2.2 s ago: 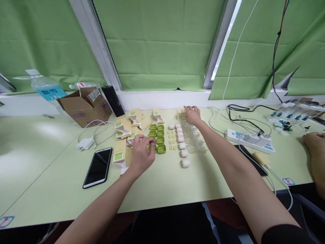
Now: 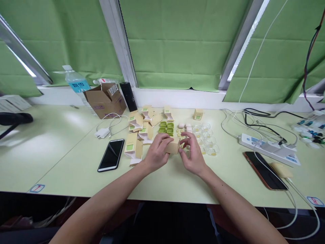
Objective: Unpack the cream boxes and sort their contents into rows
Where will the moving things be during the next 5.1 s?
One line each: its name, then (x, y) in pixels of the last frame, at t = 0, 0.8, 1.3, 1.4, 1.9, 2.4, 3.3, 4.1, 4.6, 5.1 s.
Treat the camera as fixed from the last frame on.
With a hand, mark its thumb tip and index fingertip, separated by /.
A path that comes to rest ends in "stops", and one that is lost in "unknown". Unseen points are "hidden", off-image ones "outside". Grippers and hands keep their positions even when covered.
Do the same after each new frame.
cream cardboard box: (173, 146) (176, 146) (177, 145) (177, 144) (177, 144) (177, 145) (165, 135) (169, 139) (173, 141) (169, 135)
green plastic tray: hidden hidden hidden hidden (174, 144) (177, 145) (181, 145) (180, 162) (178, 164) (182, 158)
left hand: (168, 148)/(174, 140) (169, 150)/(174, 139) (170, 150)/(176, 142) (170, 150)/(176, 138) (166, 148)/(174, 136) (169, 148)/(180, 140) (159, 140)/(162, 127) (163, 142)/(176, 135) (166, 144)/(176, 137) (157, 141)/(167, 128)
right hand: (179, 149)/(181, 135) (187, 145)/(188, 132) (191, 144)/(183, 145) (190, 147)/(179, 146) (180, 147)/(185, 155) (179, 145)/(179, 149) (186, 141)/(188, 144) (176, 158)/(174, 161) (178, 164)/(163, 160) (181, 155)/(169, 143)

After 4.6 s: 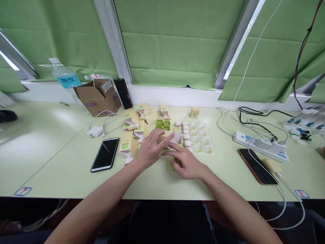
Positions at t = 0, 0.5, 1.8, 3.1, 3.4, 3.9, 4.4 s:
cream cardboard box: (170, 139) (165, 133) (161, 130) (159, 128) (158, 127) (169, 130) (169, 130)
green plastic tray: (174, 163) (178, 157) hidden (180, 140) (176, 141) (177, 144) (175, 145)
clear plastic lid: hidden (167, 133) (201, 128) hidden hidden hidden (204, 157)
left hand: (163, 143)/(173, 135) (153, 139)/(163, 126) (153, 137)/(159, 123) (162, 135)/(155, 120) (158, 129)/(154, 122) (159, 130)/(162, 129) (167, 139)/(161, 125)
right hand: (174, 162)/(159, 158) (177, 154)/(165, 141) (211, 130)/(200, 130) (177, 132)/(173, 132) (172, 128)/(171, 131) (171, 133)/(169, 136) (171, 131)/(170, 134)

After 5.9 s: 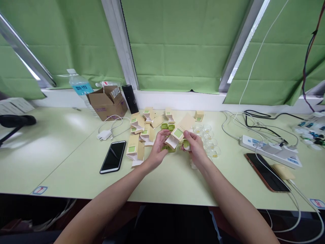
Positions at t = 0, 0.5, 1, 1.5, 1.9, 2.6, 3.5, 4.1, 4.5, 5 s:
cream cardboard box: (179, 133) (176, 133) (174, 134) (175, 136) (171, 107) (175, 114) (178, 115) stops
green plastic tray: (186, 144) (183, 146) (183, 145) (182, 147) (180, 148) (181, 148) (179, 139) (168, 139) stops
white rounded capsule: hidden hidden hidden hidden hidden hidden (178, 144) (173, 139) (173, 142) (172, 142)
left hand: (172, 149)/(169, 132) (167, 140)/(167, 131) (175, 148)/(170, 131) (173, 139)/(170, 144) (169, 111)/(166, 116) (176, 116)/(175, 115) (171, 145)/(174, 132) (174, 142)/(172, 134) (173, 140)/(174, 135) (173, 142)/(174, 135)
right hand: (183, 130)/(181, 136) (179, 133)/(178, 136) (177, 136)/(177, 139) (180, 134)/(181, 138) (174, 138)/(175, 142) (174, 140)/(176, 143) (178, 142)/(183, 132) (175, 143)/(174, 134) (173, 144)/(169, 136) (173, 145)/(168, 137)

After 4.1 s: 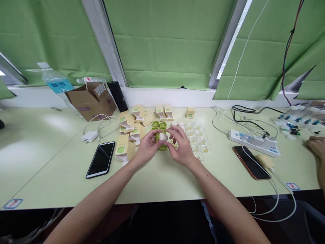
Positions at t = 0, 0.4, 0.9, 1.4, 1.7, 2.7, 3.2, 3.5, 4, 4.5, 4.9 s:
white rounded capsule: (164, 138) (163, 140) (163, 141) (162, 141) (162, 141) (166, 137) (178, 137) (176, 156) (177, 159) stops
left hand: (165, 140)/(162, 132) (163, 138)/(165, 133) (164, 140)/(165, 133) (160, 138)/(167, 135) (160, 139)/(169, 137) (168, 143)/(167, 133) (161, 137)/(159, 127) (165, 140)/(162, 128) stops
right hand: (166, 141)/(164, 132) (164, 143)/(159, 134) (165, 143)/(159, 135) (164, 143)/(160, 138) (165, 144)/(160, 139) (166, 140)/(162, 134) (177, 141)/(177, 132) (177, 159)/(173, 150) (178, 163)/(175, 151) (181, 161)/(175, 149) (173, 138)/(166, 138)

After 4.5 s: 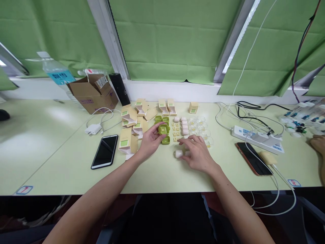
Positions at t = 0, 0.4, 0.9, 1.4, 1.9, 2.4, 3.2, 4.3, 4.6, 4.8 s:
green plastic tray: (164, 129) (166, 132) (166, 135) (169, 132) (171, 132) (168, 135) (166, 134) (167, 137) (163, 131) (156, 125)
left hand: (167, 134)/(165, 123) (170, 138)/(167, 124) (171, 142)/(170, 129) (170, 139)/(167, 127) (164, 130)/(163, 135) (164, 131)/(161, 141) (163, 131)/(164, 138) (168, 135)/(171, 130) (161, 129)/(164, 125) (155, 125)/(154, 117)
right hand: (183, 156)/(178, 143) (176, 133)/(169, 133) (170, 133)/(167, 137) (173, 134)/(170, 131) (169, 138)/(169, 127) (168, 139)/(166, 130) (169, 138)/(165, 128) (171, 135)/(167, 138) (174, 133)/(173, 136) (180, 135)/(180, 138)

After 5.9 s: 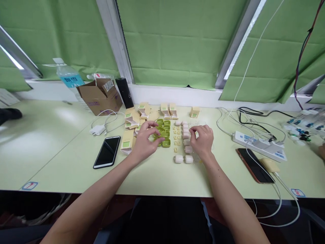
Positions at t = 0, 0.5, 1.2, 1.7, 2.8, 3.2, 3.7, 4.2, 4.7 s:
green plastic tray: (158, 138) (156, 153) (157, 152) (157, 152) (157, 152) (157, 152) (157, 152) (157, 152) hidden
cream cardboard box: (194, 113) (194, 113) (194, 113) (194, 113) (194, 113) (194, 113) (194, 113) (194, 102) (167, 137)
left hand: (163, 137)/(158, 138) (158, 161)/(153, 161) (155, 138)/(153, 139) (159, 138)/(160, 139) (157, 138)/(155, 143) (157, 134)/(155, 136) (158, 134)/(156, 138) (158, 134)/(158, 134) (169, 144)/(169, 129)
right hand: (192, 130)/(189, 133) (191, 131)/(188, 133) (192, 130)/(189, 133) (196, 129)/(193, 131) (212, 123)/(211, 125) (208, 112)/(207, 112) (188, 112)/(191, 110) (198, 106)/(196, 101) (172, 144)/(175, 135)

